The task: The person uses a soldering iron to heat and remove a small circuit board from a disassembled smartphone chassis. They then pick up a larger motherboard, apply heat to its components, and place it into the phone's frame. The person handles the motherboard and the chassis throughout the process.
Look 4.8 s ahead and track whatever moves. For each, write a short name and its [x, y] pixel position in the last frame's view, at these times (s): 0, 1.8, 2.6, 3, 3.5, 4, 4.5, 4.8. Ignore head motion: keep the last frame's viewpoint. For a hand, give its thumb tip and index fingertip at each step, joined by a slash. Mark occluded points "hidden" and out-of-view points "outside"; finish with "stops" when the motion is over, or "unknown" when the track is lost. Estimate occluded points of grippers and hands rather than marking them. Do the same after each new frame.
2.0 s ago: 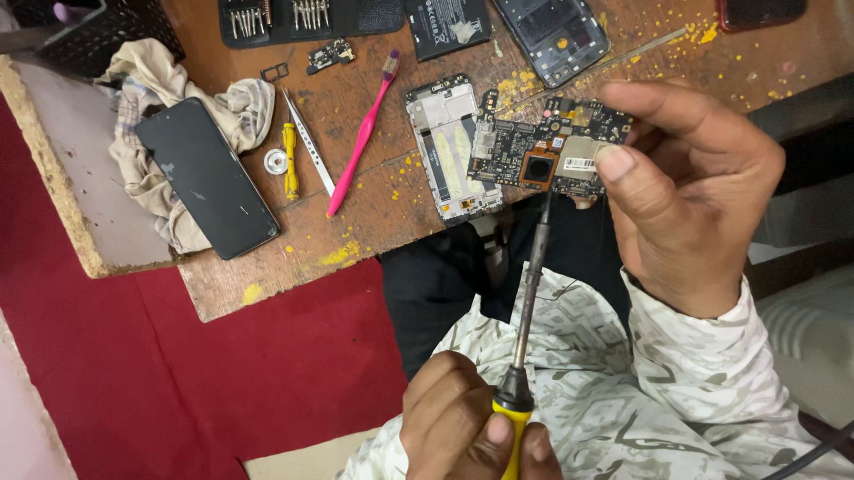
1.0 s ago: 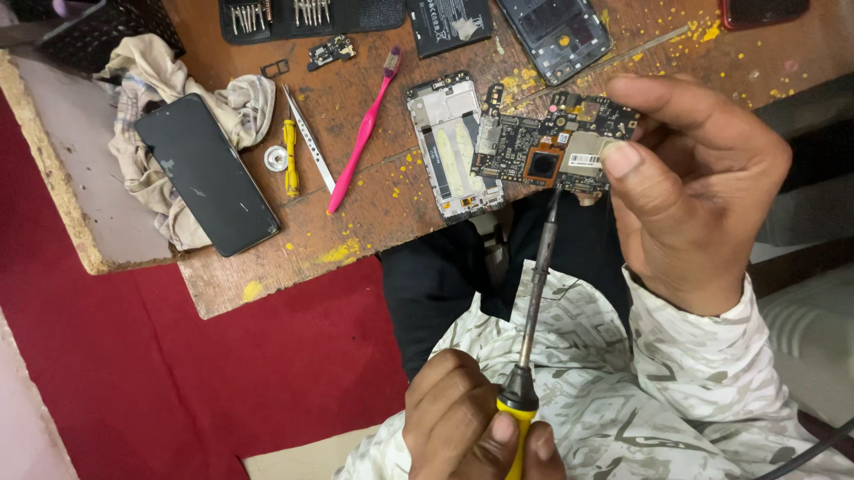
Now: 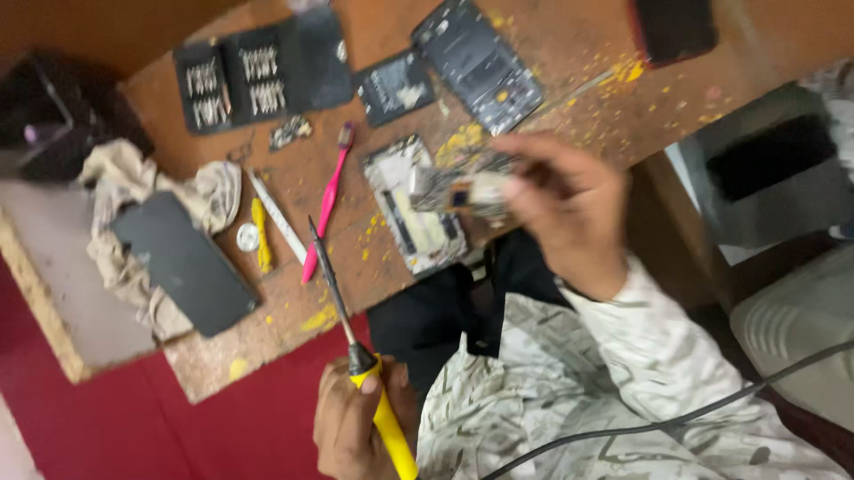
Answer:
yellow-handled soldering iron: [360, 357] hidden outside hidden hidden hidden hidden hidden
phone motherboard: [467, 185] [473, 193] [447, 200] [436, 203] [398, 198] [397, 204] [404, 210] [409, 218]
left hand: [396, 364]/[368, 374] outside [679, 3]/outside [351, 306]/[318, 281] [372, 235]/[353, 198] [368, 246]/[347, 211] [371, 252]/[350, 215] [366, 256]/[344, 218]
right hand: [508, 186]/[503, 154] [479, 190]/[476, 176] [462, 200]/[459, 171] [462, 200]/[454, 173] [435, 192]/[432, 160] [435, 222]/[435, 155] [444, 226]/[450, 156] [463, 238]/[467, 177]

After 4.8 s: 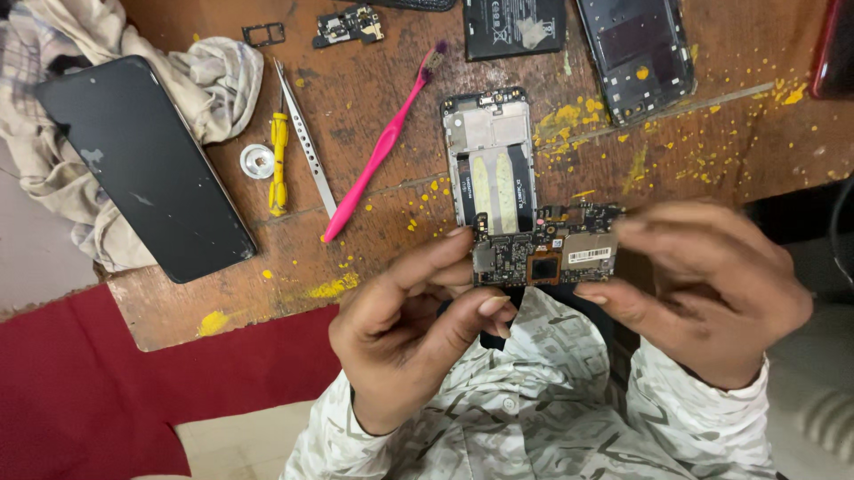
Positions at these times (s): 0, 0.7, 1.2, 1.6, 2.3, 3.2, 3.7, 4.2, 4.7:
phone motherboard: [546, 251] [564, 263] [567, 263] [542, 241] [502, 124] [495, 120] stops
left hand: [483, 304]/[461, 233] [498, 313]/[461, 238] [511, 292]/[500, 248] [492, 261]/[490, 226] [473, 163]/[452, 102] [474, 159]/[458, 121] [454, 159]/[451, 123] [462, 159]/[456, 144] [472, 166]/[466, 153]
right hand: [590, 284]/[643, 213] [619, 278]/[649, 209] [620, 272]/[634, 240] [602, 251]/[609, 214] [539, 154]/[553, 98] [529, 147]/[537, 104] [533, 148]/[540, 113] [538, 141]/[541, 122] [534, 147]/[540, 126]

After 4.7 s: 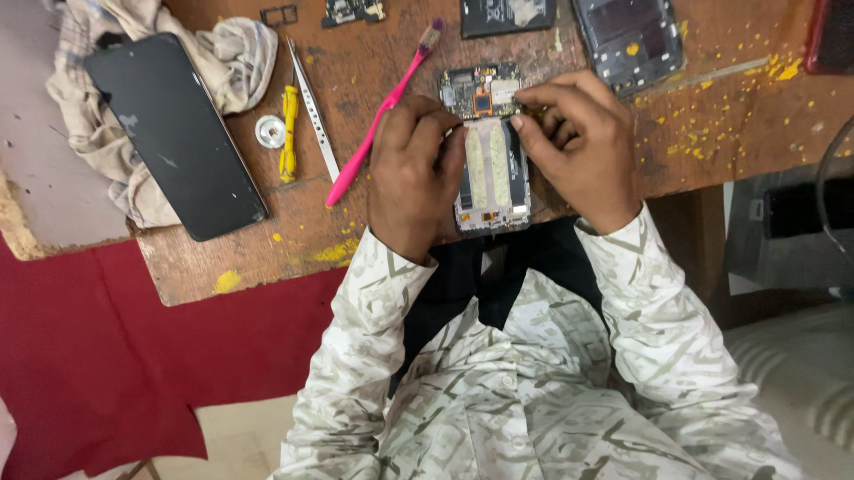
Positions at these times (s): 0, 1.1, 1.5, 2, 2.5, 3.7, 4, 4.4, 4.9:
phone motherboard: [480, 93] [490, 102] [495, 121] [520, 186] [587, 296] [597, 367] stops
left hand: [460, 137]/[453, 123] [463, 134]/[444, 88] [471, 141]/[459, 106] [489, 205]/[479, 191] [538, 361]/[507, 290] [523, 412]/[490, 335] [520, 416]/[485, 343] stops
right hand: [520, 123]/[524, 102] [503, 129]/[532, 61] [514, 134]/[528, 101] [541, 220]/[567, 144] [629, 339]/[680, 244] [640, 409]/[711, 325] [634, 403]/[704, 320] [629, 397]/[702, 315] [635, 395]/[702, 316]

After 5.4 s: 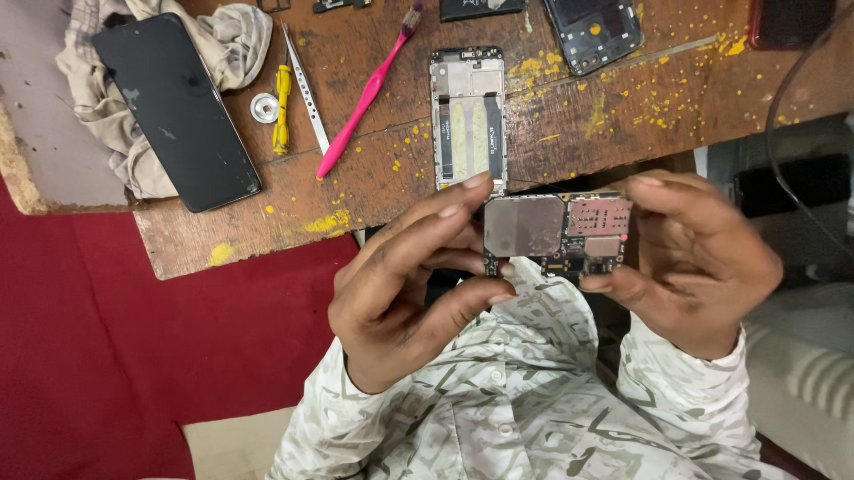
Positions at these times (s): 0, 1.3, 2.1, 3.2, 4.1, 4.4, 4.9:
phone motherboard: [556, 233] [549, 211] [582, 229] [583, 203] stops
left hand: [501, 295]/[458, 212] [504, 257]/[481, 193] [517, 298]/[483, 239] [345, 149]/[310, 129] [350, 142]/[332, 139] stops
right hand: [609, 271]/[644, 184] [617, 225]/[620, 187] [611, 268]/[695, 171] [596, 263]/[680, 144] stops

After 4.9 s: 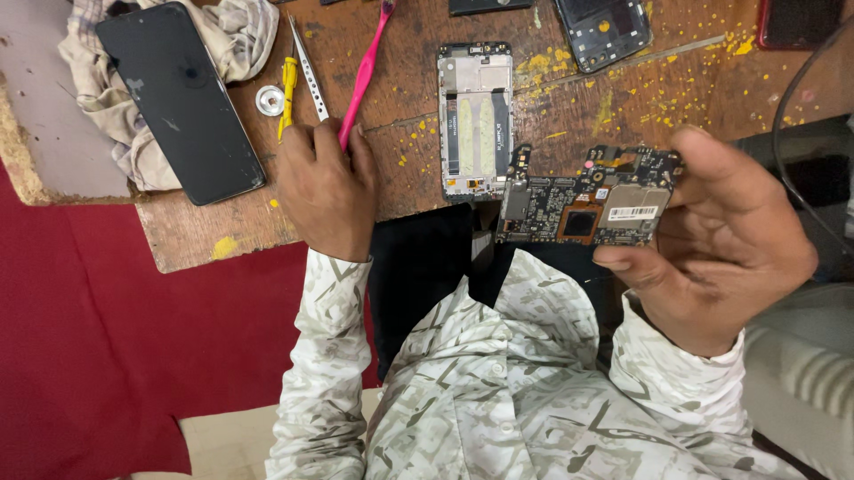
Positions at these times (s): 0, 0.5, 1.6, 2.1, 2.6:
phone motherboard: [588, 201] [593, 184] [498, 50] [496, 47] [489, 58]
left hand: [353, 131]/[336, 127] [354, 131]/[336, 127] [433, 66]/[443, 15] [439, 95]/[449, 24] [458, 96]/[461, 54]
right hand: [607, 252]/[699, 138] [612, 219]/[699, 123] [501, 75]/[527, 4] [510, 78]/[533, 21] [518, 86]/[522, 27]

